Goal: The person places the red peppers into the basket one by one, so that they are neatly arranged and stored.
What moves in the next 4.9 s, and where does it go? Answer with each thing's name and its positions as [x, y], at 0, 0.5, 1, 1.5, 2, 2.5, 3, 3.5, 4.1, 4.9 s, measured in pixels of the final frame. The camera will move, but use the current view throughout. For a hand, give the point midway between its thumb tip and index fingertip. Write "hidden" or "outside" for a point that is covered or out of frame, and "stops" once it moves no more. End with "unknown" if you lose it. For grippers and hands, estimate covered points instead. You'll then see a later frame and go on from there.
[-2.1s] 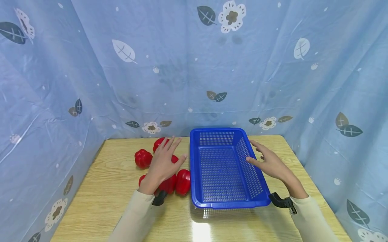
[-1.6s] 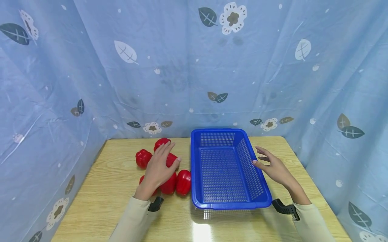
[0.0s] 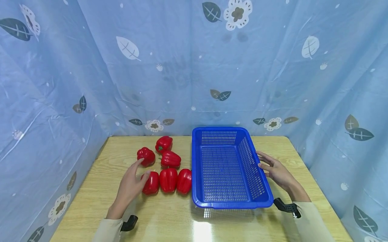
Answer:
red bell pepper: [151, 184] [151, 184] [149, 184] [151, 187] [149, 183] [148, 175] [159, 170] [177, 156] [193, 141] [216, 136]
left hand: [146, 166] [145, 174] [148, 176] [150, 180] [149, 177] [150, 168] [159, 159] [174, 147] [190, 136] [214, 131]

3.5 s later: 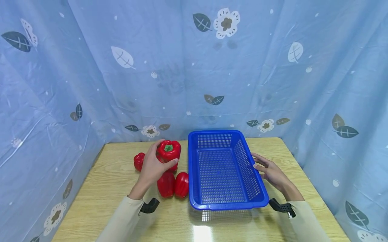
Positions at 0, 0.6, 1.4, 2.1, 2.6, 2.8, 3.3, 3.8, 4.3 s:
red bell pepper: [169, 151] [185, 140] [207, 136] [219, 139] [222, 142] [223, 143] [223, 148] [227, 148] [227, 150]
left hand: [170, 151] [186, 139] [209, 134] [220, 137] [224, 141] [224, 143] [225, 147] [228, 147] [226, 144]

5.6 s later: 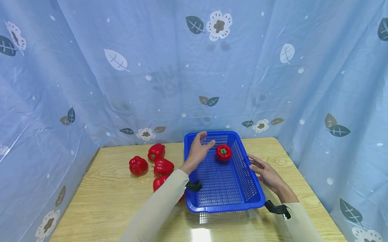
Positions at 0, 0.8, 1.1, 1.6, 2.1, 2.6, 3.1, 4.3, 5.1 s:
red bell pepper: [159, 184] [159, 184] [159, 184] [159, 184] [159, 184] [159, 184] [163, 186] [160, 186] [167, 175]
left hand: [211, 137] [191, 145] [182, 151] [170, 164] [160, 173] [156, 177] [158, 182] [160, 182] [162, 172]

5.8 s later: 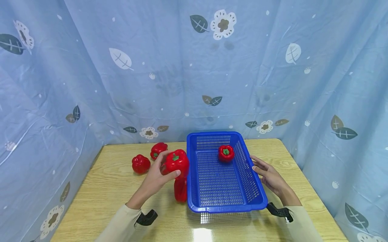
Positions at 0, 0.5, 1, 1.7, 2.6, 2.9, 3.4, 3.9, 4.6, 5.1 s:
red bell pepper: [177, 164] [193, 157] [209, 155] [223, 159] [230, 162] [229, 165] stops
left hand: [177, 162] [192, 156] [209, 153] [225, 159] [230, 163] stops

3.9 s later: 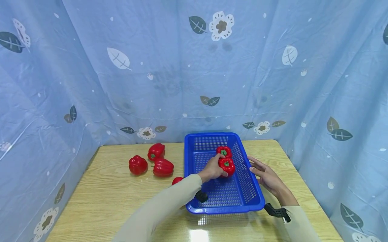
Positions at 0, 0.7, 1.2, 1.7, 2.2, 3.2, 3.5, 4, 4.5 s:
left hand: [228, 167] [229, 165] [228, 166] [224, 163] [221, 159] [195, 161] [187, 165] [175, 171] [172, 177]

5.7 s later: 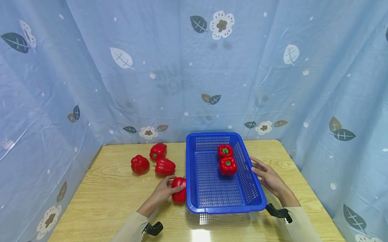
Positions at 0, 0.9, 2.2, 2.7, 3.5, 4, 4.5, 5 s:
red bell pepper: [179, 190] [172, 191] [167, 172] [174, 169] [196, 169] [208, 171] [217, 173] [224, 177]
left hand: [180, 183] [171, 185] [168, 170] [174, 167] [198, 165] [210, 167] [219, 172] [225, 175]

